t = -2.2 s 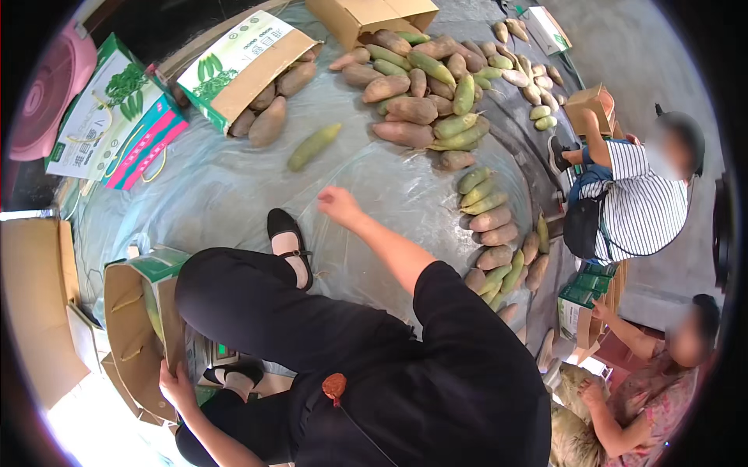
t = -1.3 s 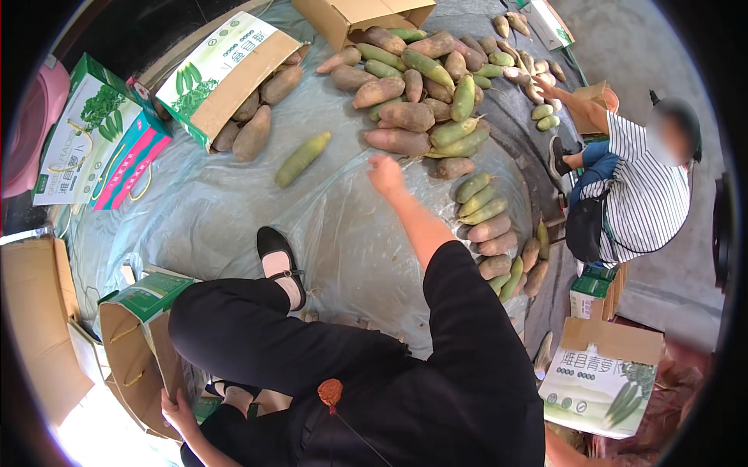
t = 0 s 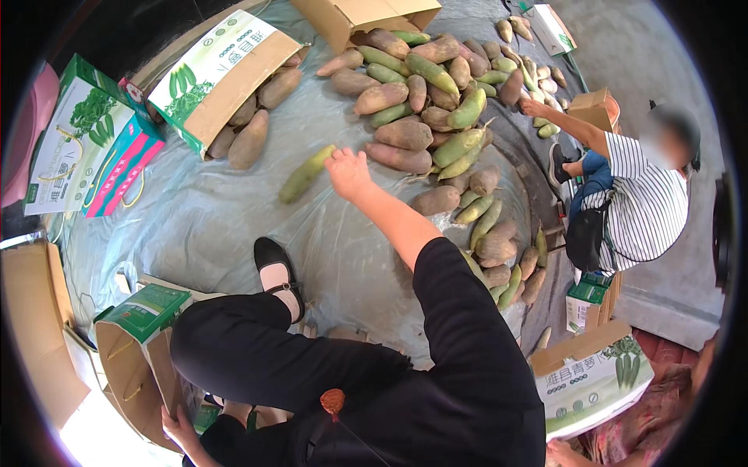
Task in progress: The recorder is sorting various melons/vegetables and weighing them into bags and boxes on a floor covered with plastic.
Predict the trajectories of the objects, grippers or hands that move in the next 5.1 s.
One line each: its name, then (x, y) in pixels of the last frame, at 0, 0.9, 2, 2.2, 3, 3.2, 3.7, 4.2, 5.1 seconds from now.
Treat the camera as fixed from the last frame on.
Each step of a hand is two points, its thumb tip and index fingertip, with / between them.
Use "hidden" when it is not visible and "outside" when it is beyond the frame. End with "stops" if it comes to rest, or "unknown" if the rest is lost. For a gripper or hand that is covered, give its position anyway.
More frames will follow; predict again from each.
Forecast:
plump brown radish: (403, 134) (384, 140) (125, 392) (138, 336) (149, 337) (152, 337) (158, 337) stops
long green radish: (307, 174) (307, 174) (307, 174) (307, 174) (307, 174) (307, 174) (311, 183) (301, 169) (137, 390)
left hand: (177, 408)/(163, 402) (181, 415)/(175, 411) (187, 416)/(175, 405) (183, 415)/(170, 403) (179, 415)/(161, 405) (180, 413)/(161, 402) (185, 419)/(171, 415) (180, 422)/(170, 421) (184, 426)/(171, 419)
right hand: (338, 175)/(331, 167) (395, 148)/(399, 130) (139, 384)/(116, 377) (136, 379)/(124, 372) (345, 238)/(349, 227) (346, 241)/(350, 231) (312, 183)/(298, 176) (309, 189)/(297, 167) (147, 435)/(130, 433)

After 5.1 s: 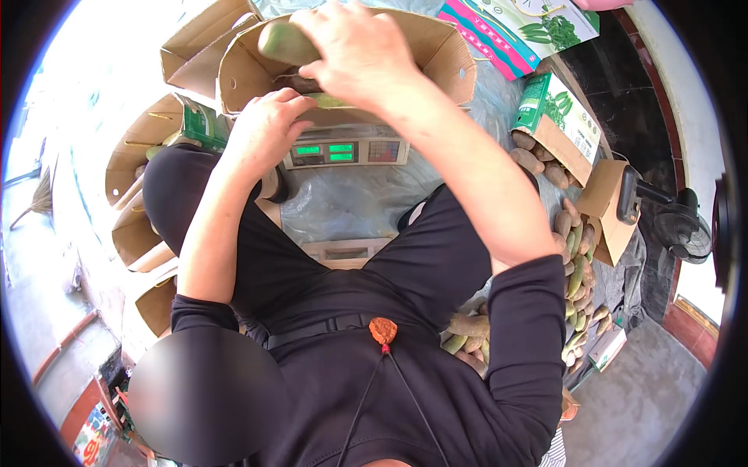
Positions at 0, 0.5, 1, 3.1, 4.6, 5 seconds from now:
long green radish: (298, 44) (322, 84) stops
left hand: (304, 123)/(311, 103) (296, 118)/(302, 101) (304, 116)/(310, 99) (289, 105)/(298, 90) (297, 100)/(305, 86) (292, 97)/(299, 84)
right hand: (307, 60)/(308, 28) (505, 73)/(504, 51) (500, 215)/(496, 208) (418, 259)/(421, 253) (428, 269)/(428, 265) (450, 281)/(454, 276)

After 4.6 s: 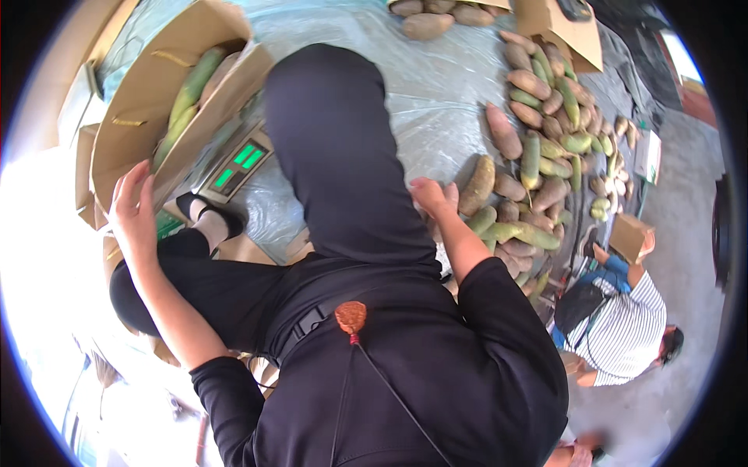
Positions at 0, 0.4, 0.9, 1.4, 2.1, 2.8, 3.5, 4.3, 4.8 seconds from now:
dark green radish: hidden hidden hidden hidden (505, 88) (206, 122) stops
left hand: (155, 167)/(153, 152) (155, 165)/(153, 151) (155, 166)/(153, 152) (157, 170)/(153, 156) (160, 171)/(154, 157) (162, 174)/(156, 163) (156, 172)/(150, 161) (136, 188)/(129, 177) (140, 185)/(135, 172)
right hand: (420, 191)/(419, 186) (449, 189)/(451, 182) (485, 213)/(498, 202) (472, 228)/(479, 208) (524, 107)/(540, 80) (206, 34)/(216, 18) (239, 11)/outside (234, 23)/(243, 0) (225, 34)/(231, 10)

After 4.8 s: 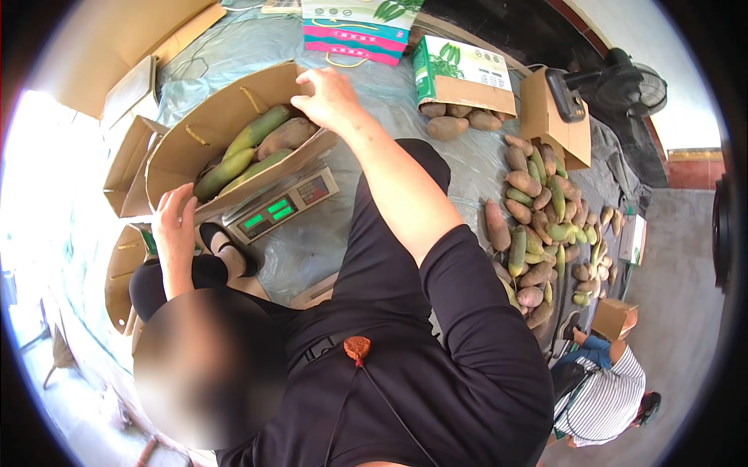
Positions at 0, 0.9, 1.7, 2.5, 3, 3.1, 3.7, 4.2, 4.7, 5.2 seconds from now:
left hand: (192, 200)/(190, 187) (527, 417)/(530, 420) (578, 462)/(607, 466) (490, 419)/(492, 441) (218, 183)/(207, 155) (224, 186)/(211, 158) (236, 194)/(223, 168) stops
right hand: (294, 102)/(302, 82) (290, 108)/(295, 89) (293, 108)/(297, 88) (280, 110)/(289, 93) (265, 95)/(275, 83) (250, 96)/(260, 82) (210, 95)/(217, 76) (285, 92)/(294, 68) (383, 168)/(386, 161) (384, 220)/(384, 217)

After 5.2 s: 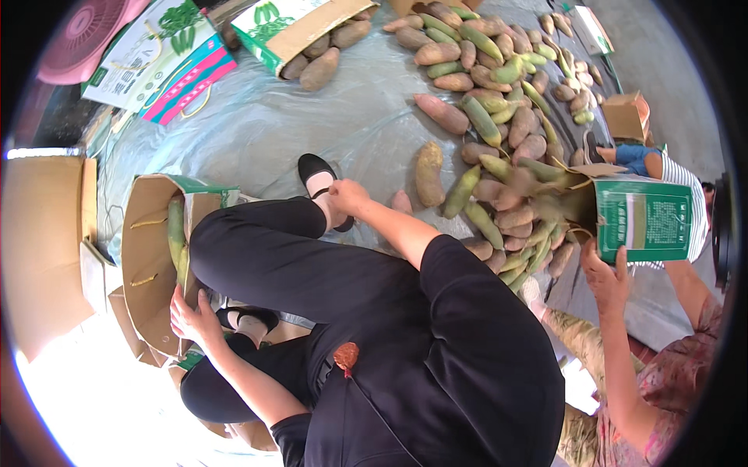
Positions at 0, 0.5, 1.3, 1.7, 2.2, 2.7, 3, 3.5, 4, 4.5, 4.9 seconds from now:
small reddish-brown radish: hidden (421, 163) (421, 163) (421, 163) (421, 163) (422, 149) (417, 146) (413, 106) (360, 36) (352, 24) (345, 23)
left hand: (198, 294)/(176, 287) (200, 293)/(176, 286) (201, 292)/(176, 285) (201, 294)/(176, 286) (201, 297)/(177, 289) (198, 300)/(176, 292) (201, 302)/(179, 293) (161, 265)/(143, 248) (290, 53)/(292, 54) (317, 55)/(307, 63) (308, 44)/(308, 42)
right hand: (333, 197)/(332, 194) (355, 204)/(351, 199) (397, 201)/(397, 197) (412, 195)/(412, 191) (431, 180)/(442, 169) (420, 172)/(437, 163) (419, 171)/(437, 162) (421, 138)/(438, 126) (372, 89)/(373, 70) (355, 84)/(362, 64) (351, 46)/(353, 37)

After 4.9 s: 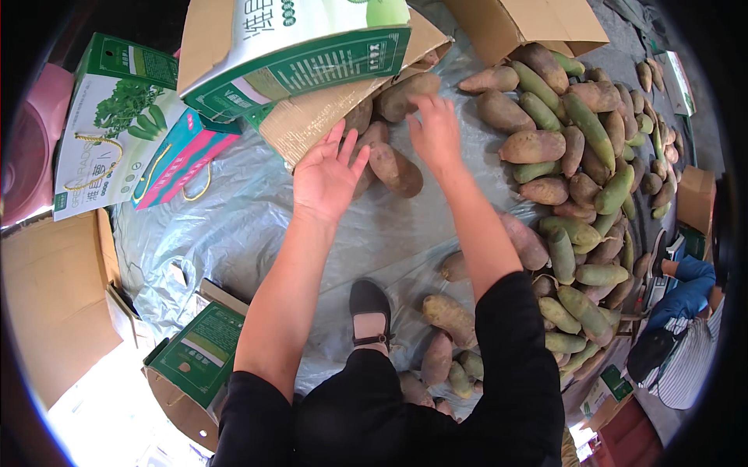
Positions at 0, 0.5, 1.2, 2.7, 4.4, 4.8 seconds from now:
small reddish-brown radish: (395, 169) (395, 169) (395, 169) (398, 110) (337, 147) (325, 152)
oblong brown radish: (407, 96) (409, 118) (402, 72) (395, 83) hidden hidden
left hand: (334, 144)/(337, 123) (329, 141)/(336, 118) (329, 143)/(338, 118) (325, 159)/(329, 133) (341, 193)/(336, 170) (325, 169)/(319, 143)
right hand: (409, 121)/(413, 104) (420, 124)/(410, 98) (385, 86)/(407, 53) (428, 128)/(425, 90) (345, 170)/(364, 131) (341, 174)/(360, 129)

